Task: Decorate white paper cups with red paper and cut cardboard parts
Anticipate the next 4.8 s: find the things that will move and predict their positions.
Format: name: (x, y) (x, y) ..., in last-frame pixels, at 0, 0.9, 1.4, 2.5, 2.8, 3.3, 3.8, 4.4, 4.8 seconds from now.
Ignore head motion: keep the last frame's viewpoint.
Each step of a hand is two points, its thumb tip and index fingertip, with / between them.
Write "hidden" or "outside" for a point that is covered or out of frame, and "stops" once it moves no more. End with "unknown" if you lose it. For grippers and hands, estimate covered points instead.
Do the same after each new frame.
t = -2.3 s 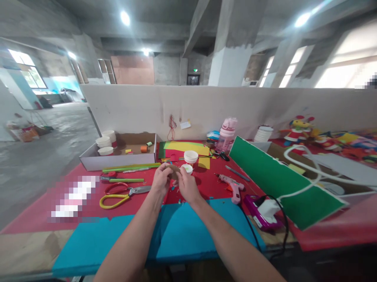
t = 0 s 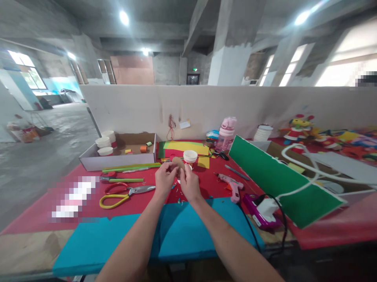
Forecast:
brown cardboard disc: (178, 165) (183, 163) (178, 164) (172, 169) (170, 169) (174, 169) (173, 169) (170, 170) (179, 165)
left hand: (178, 169)/(177, 166) (175, 167)/(176, 166) (174, 163)/(174, 162) (173, 173)/(170, 168) (171, 174)/(168, 168) (175, 170)/(171, 166) (172, 173)/(169, 165) (170, 172)/(166, 169) (177, 168)/(177, 167)
right hand: (181, 170)/(179, 170) (186, 165)/(184, 165) (181, 166)/(180, 167) (177, 173)/(175, 175) (176, 173)/(175, 177) (179, 171)/(179, 177) (178, 171)/(177, 177) (175, 175)/(174, 179) (182, 170)/(180, 169)

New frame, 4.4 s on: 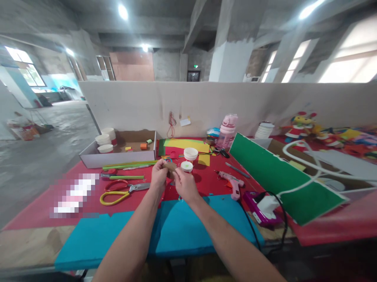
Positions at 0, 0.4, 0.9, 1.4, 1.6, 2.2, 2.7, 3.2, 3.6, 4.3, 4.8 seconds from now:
brown cardboard disc: (170, 167) (180, 162) (177, 163) (179, 162) (180, 162) (182, 161) (181, 165) (177, 165) (172, 167) (176, 166) (179, 161)
left hand: (170, 169)/(166, 166) (178, 165)/(177, 164) (179, 165)/(178, 166) (180, 167)/(180, 168) (180, 167)/(179, 168) (169, 162)/(172, 159) (175, 162)/(174, 165) (178, 163)/(174, 165) (174, 169)/(173, 167) (176, 169)/(174, 167) (176, 164)/(178, 164)
right hand: (175, 172)/(174, 176) (182, 167)/(181, 166) (182, 170)/(180, 170) (182, 167)/(182, 169) (182, 166)/(182, 168) (185, 163)/(185, 159) (180, 165)/(180, 164) (180, 169)/(178, 171) (177, 171)/(177, 173) (178, 170)/(178, 172) (189, 162)/(189, 155)

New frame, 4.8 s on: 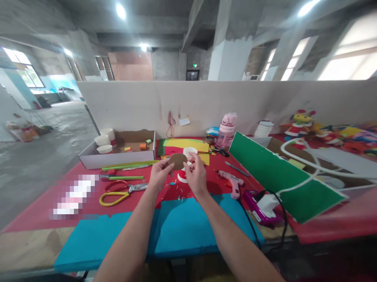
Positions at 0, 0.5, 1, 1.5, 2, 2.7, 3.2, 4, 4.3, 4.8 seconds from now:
brown cardboard disc: (178, 161) (180, 162) (183, 162) (178, 160) (163, 156) (157, 156) (158, 156) (148, 154) (152, 154) (153, 155)
red and white paper cup: (183, 175) (183, 175) (183, 175) (183, 175) (183, 175) (185, 170) (207, 136) (194, 145) (190, 147) (187, 152)
left hand: (175, 164)/(176, 164) (178, 167)/(182, 161) (179, 169)/(184, 162) (174, 165)/(176, 161) (161, 157)/(160, 157) (156, 158)/(154, 160) (157, 158)/(155, 159) (148, 157)/(146, 157) (151, 157)/(150, 158) (152, 157)/(152, 159)
right hand: (187, 162)/(188, 155) (183, 162)/(181, 163) (184, 165)/(183, 166) (181, 165)/(180, 167) (166, 179)/(161, 181) (181, 172)/(185, 161) (214, 134)/(211, 137) unknown

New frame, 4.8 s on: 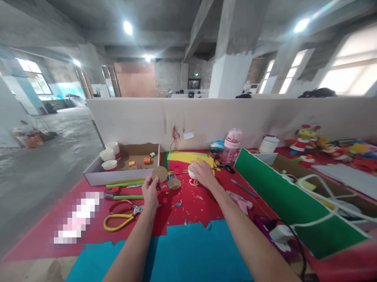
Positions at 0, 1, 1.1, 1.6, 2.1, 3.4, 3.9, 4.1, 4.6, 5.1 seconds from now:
brown cardboard disc: (160, 175) (185, 184) (186, 183) (179, 177) (182, 181) (190, 193) (176, 197) (175, 197) (179, 188) (179, 187)
red and white paper cup: (194, 172) (197, 171) (197, 171) (197, 171) (197, 171) (197, 172) (114, 145) (108, 157) (113, 156) (110, 161)
red and white paper cup: (194, 179) (194, 179) (194, 179) (194, 179) (194, 179) (197, 180) (119, 150) (111, 163) (111, 165) (112, 168)
left hand: (159, 177)/(158, 179) (181, 185)/(179, 189) (182, 184)/(180, 189) (179, 182)/(175, 185) (182, 185)/(179, 189) (195, 179)/(194, 174) (116, 151)/(113, 152) (107, 161)/(102, 162) (125, 159)/(122, 156) (180, 183)/(180, 185)
right hand: (193, 167)/(191, 164) (193, 184)/(196, 195) (195, 182)/(197, 193) (196, 181)/(192, 186) (185, 186)/(185, 192) (193, 190)/(192, 194) (183, 193)/(185, 200) (181, 193)/(184, 200) (185, 187)/(186, 193) (185, 186)/(185, 194)

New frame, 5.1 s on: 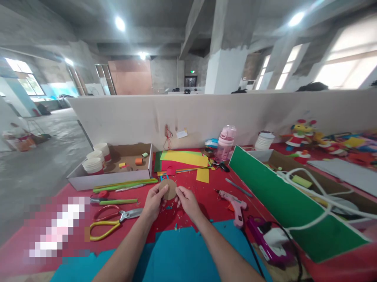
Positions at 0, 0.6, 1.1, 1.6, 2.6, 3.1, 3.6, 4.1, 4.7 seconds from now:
brown cardboard disc: (168, 190) (170, 191) (170, 191) (163, 188) (161, 200) (167, 190) (168, 189) (170, 188) (165, 190)
left hand: (169, 185)/(170, 187) (173, 188)/(172, 189) (172, 188)/(171, 187) (163, 184)/(165, 184) (166, 188)/(165, 193) (166, 186)/(163, 190) (166, 187)/(163, 187) (166, 186)/(167, 181) (167, 187)/(168, 184)
right hand: (175, 188)/(175, 196) (179, 188)/(183, 199) (176, 189)/(181, 200) (180, 185)/(178, 190) (167, 197)/(171, 206) (185, 182)/(183, 190) (175, 189)/(174, 194) stops

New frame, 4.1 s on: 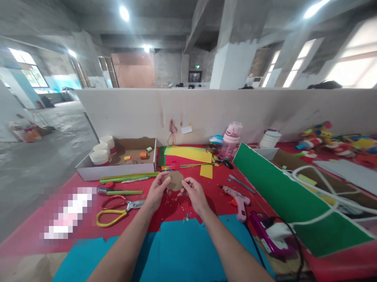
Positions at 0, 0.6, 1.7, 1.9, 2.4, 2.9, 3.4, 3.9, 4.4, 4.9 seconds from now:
brown cardboard disc: (175, 181) (171, 183) (173, 182) (173, 183) (172, 184) (175, 187) (182, 187) stops
left hand: (171, 179)/(172, 175) (172, 180)/(173, 178) (174, 180)/(177, 178) (174, 180)/(176, 176) (171, 180)/(170, 174) (173, 181)/(175, 175) (181, 190)/(182, 185) (177, 185)/(180, 180) (179, 186)/(183, 180) (179, 185)/(179, 176)
right hand: (181, 181)/(181, 185) (179, 183)/(179, 185) (182, 183)/(182, 184) (184, 181)/(184, 182) (187, 181)/(186, 179) (180, 184)/(181, 186) (178, 185)/(177, 183) (177, 187)/(175, 183) (179, 183)/(178, 183) (185, 178)/(178, 177)

